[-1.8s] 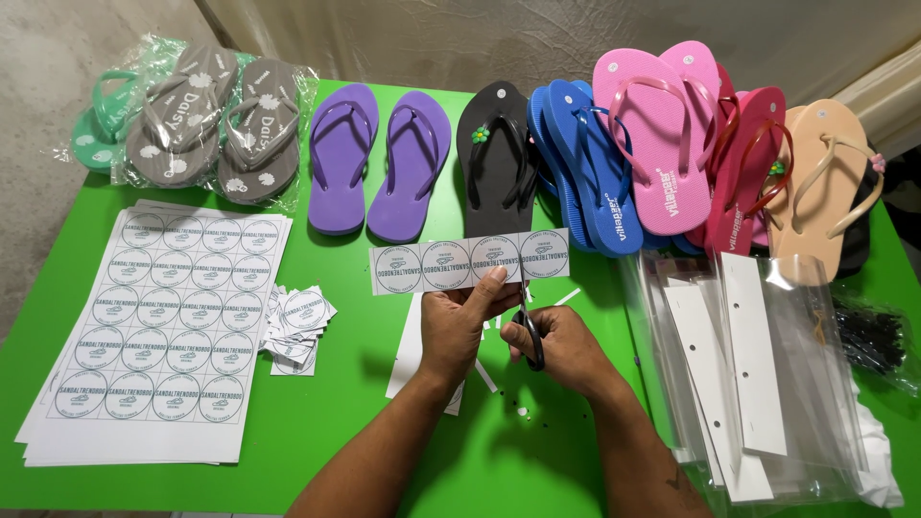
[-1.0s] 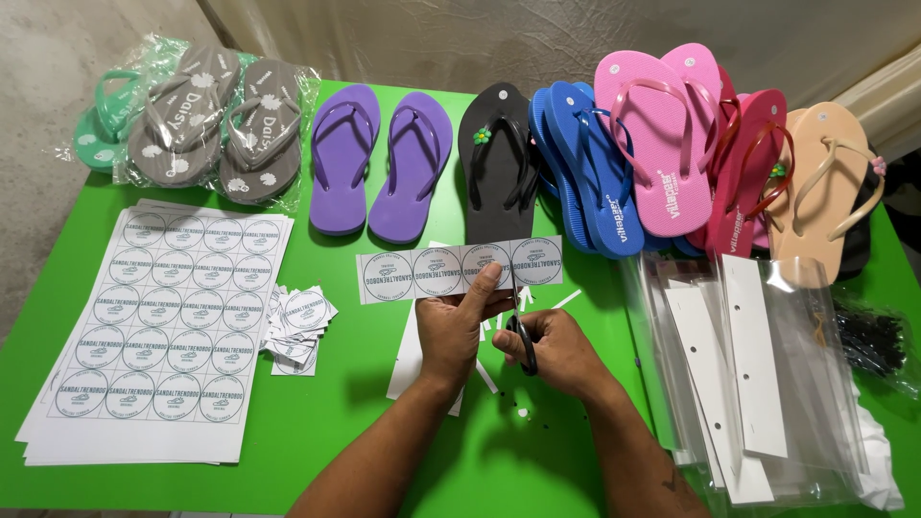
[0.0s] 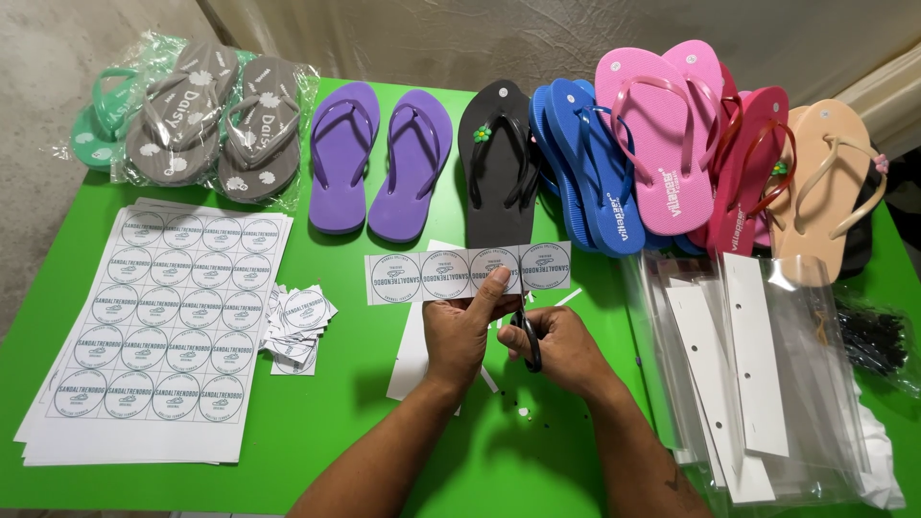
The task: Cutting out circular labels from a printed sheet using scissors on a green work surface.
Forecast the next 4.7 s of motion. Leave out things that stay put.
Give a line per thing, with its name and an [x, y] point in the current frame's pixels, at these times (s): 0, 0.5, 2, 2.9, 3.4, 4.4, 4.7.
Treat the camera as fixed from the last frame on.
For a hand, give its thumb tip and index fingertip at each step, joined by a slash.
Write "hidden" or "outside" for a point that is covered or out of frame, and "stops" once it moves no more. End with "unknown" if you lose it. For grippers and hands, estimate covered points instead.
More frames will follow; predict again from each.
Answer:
black-handled scissors: [527, 328] [526, 327] [534, 326] [529, 324] [514, 335] [577, 280] [579, 276]
strip of printed round labels: [468, 272] [467, 273] [476, 277] [473, 279] [440, 263] [509, 257] [529, 235]
single square paper label: hidden hidden hidden hidden [519, 267] [523, 315] [492, 303]
left hand: [508, 281]/[500, 277] [507, 279]/[499, 274] [516, 275]/[510, 272] [521, 283]/[516, 281] [501, 269]/[486, 255] [518, 296]/[511, 285] [488, 282]/[490, 269]
right hand: [496, 328]/[515, 358] [495, 328]/[514, 357] [503, 320]/[519, 350] [499, 323]/[516, 353] [483, 347]/[511, 373] [531, 277]/[568, 264] [542, 269]/[577, 262]

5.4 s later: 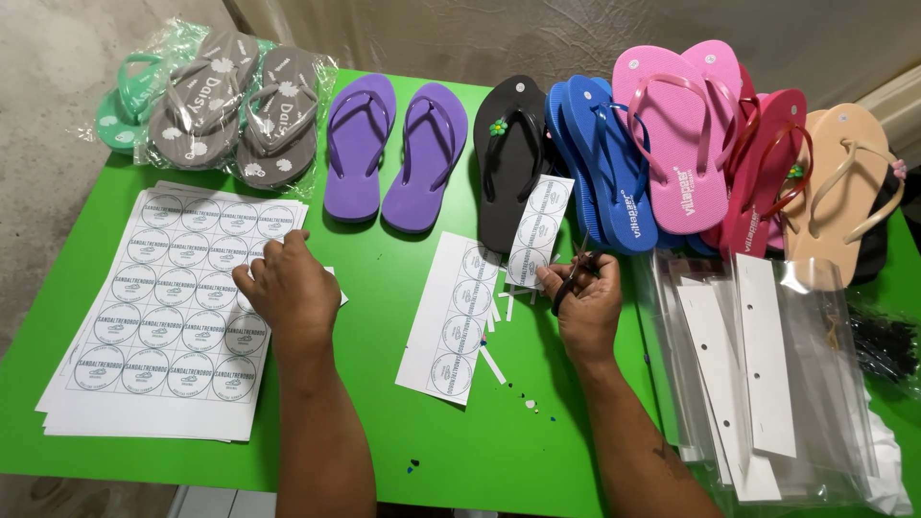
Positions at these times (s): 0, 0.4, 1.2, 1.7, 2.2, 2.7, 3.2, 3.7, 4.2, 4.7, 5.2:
black-handled scissors: [571, 275] [577, 277] [595, 281] [590, 282] [592, 282] [548, 292] [522, 317] [527, 317] [536, 312] stops
strip of printed round labels: [540, 232] [537, 237] [494, 253] [494, 249] [494, 243] [463, 226] [482, 239] [488, 242] [506, 254] stops
single square paper label: [384, 289] [327, 286] stops
left hand: [308, 271]/[303, 240] [470, 233]/[462, 244] [503, 251]/[500, 260] [509, 254]/[505, 265] [511, 257]/[505, 262] [481, 239]/[481, 245] [505, 256]/[501, 264] [513, 256]/[506, 265] [526, 260]/[520, 277] [528, 264]/[521, 270] [532, 263]/[524, 279]
right hand: [541, 267]/[575, 259] [541, 269]/[573, 258] [558, 266]/[586, 257] [549, 269]/[580, 253] [553, 268]/[586, 252] [512, 296]/[518, 304] [492, 337]/[500, 344] [504, 336]/[515, 357] [511, 322]/[522, 351] stops

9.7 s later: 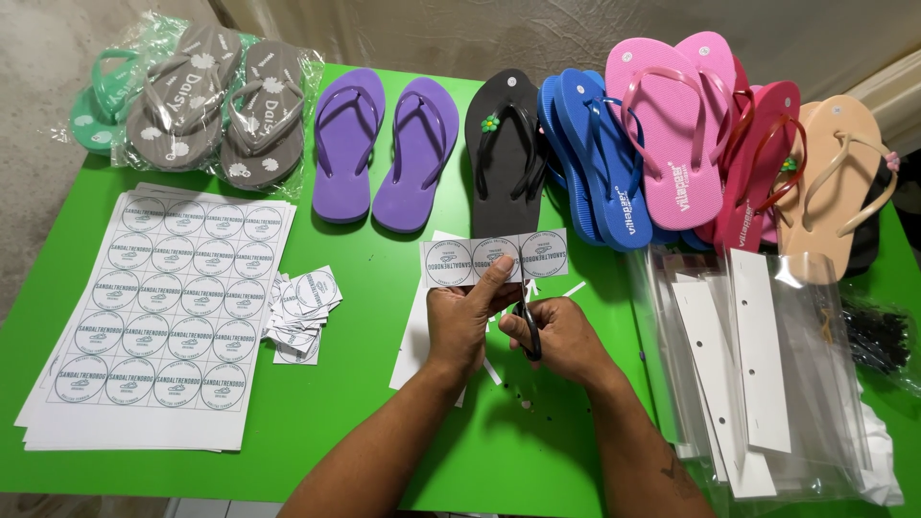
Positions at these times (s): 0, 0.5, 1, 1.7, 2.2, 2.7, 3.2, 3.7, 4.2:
strip of printed round labels: [494, 259] [503, 263] [501, 261] [500, 261] [500, 264] [500, 266] [499, 266] [499, 267] [467, 268]
left hand: [518, 255]/[511, 283] [525, 259]/[516, 271] [525, 261]/[517, 266] stops

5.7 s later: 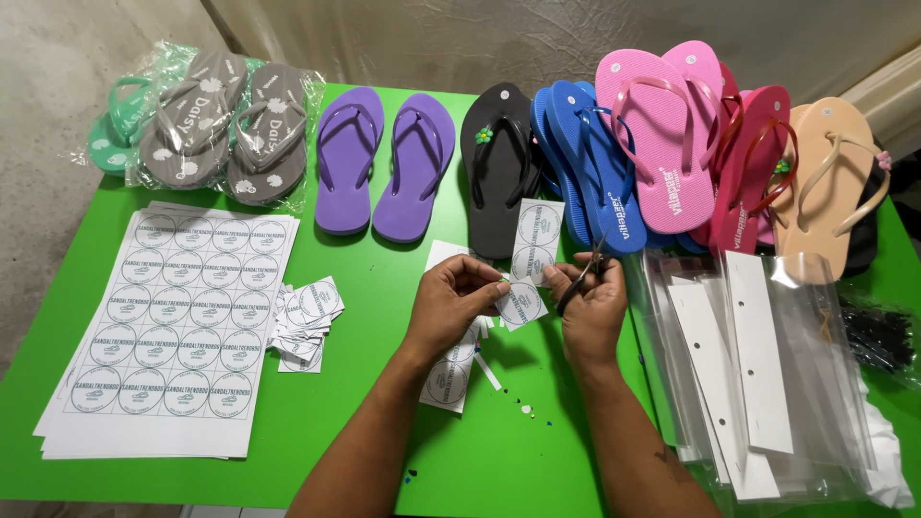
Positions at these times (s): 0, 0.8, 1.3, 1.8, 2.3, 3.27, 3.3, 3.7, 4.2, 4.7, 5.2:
black-handled scissors: [583, 276] [573, 275] [574, 275] [574, 276] [563, 287] [583, 284] [583, 284] [564, 301] [529, 355] [573, 276] [589, 279]
strip of printed round labels: [537, 242] [527, 247] [529, 248] [527, 248] [497, 269] [510, 270] [508, 272] [505, 282] [527, 306] [474, 255] [497, 268]
single square paper label: [521, 302] [381, 240] [354, 267] [327, 294] stops
left hand: [509, 287]/[499, 278] [361, 230]/[362, 217] [306, 271]/[324, 271] [427, 256]/[426, 252] [496, 272]/[489, 273] [533, 279]/[515, 289] [529, 279]/[512, 291] [523, 294]/[516, 297] [532, 328]/[522, 338] [496, 266]/[479, 274] [527, 272]/[518, 277]
right hand: [546, 264]/[578, 255] [539, 268]/[570, 257] [541, 268]/[571, 258] [540, 268]/[572, 256] [520, 284]/[549, 261] [552, 266]/[580, 260] [550, 267]/[578, 261] [564, 301]/[512, 319] [512, 389]/[494, 380] [531, 289]/[531, 270] [537, 282]/[560, 264]

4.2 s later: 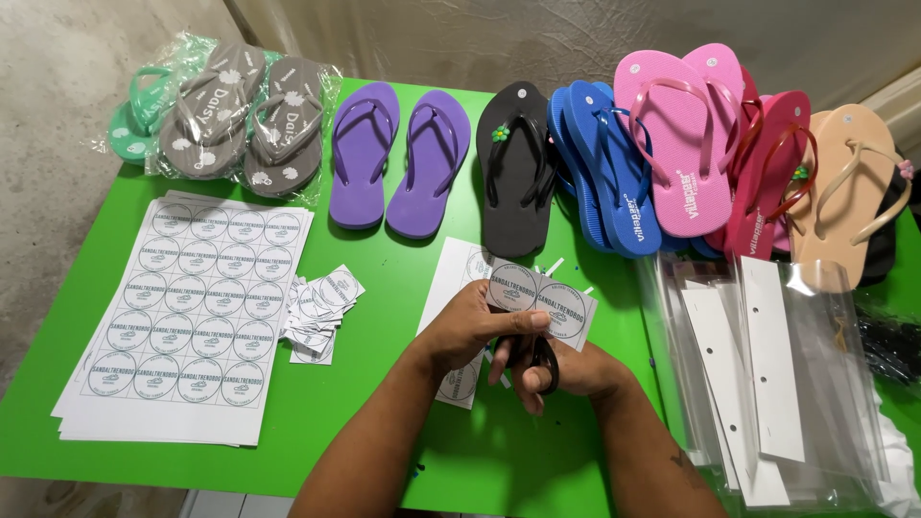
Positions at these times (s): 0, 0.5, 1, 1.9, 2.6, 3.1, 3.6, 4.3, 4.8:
black-handled scissors: [541, 353] [586, 276] [601, 279] [530, 314] stops
strip of printed round labels: [541, 304] [489, 252] [511, 265] [476, 247] [489, 254] [489, 254] [486, 253] stops
left hand: [546, 325]/[535, 335] [510, 263]/[493, 270] [542, 269]/[532, 275] [505, 256]/[497, 246] [516, 266]/[512, 261] [517, 265]/[511, 261] [513, 264]/[510, 258] stops
right hand: [523, 386]/[505, 377] [543, 287]/[543, 268] [550, 281]/[573, 263] [522, 324]/[498, 334] [520, 323]/[506, 345] [518, 320]/[509, 350] [513, 317]/[511, 354] stops

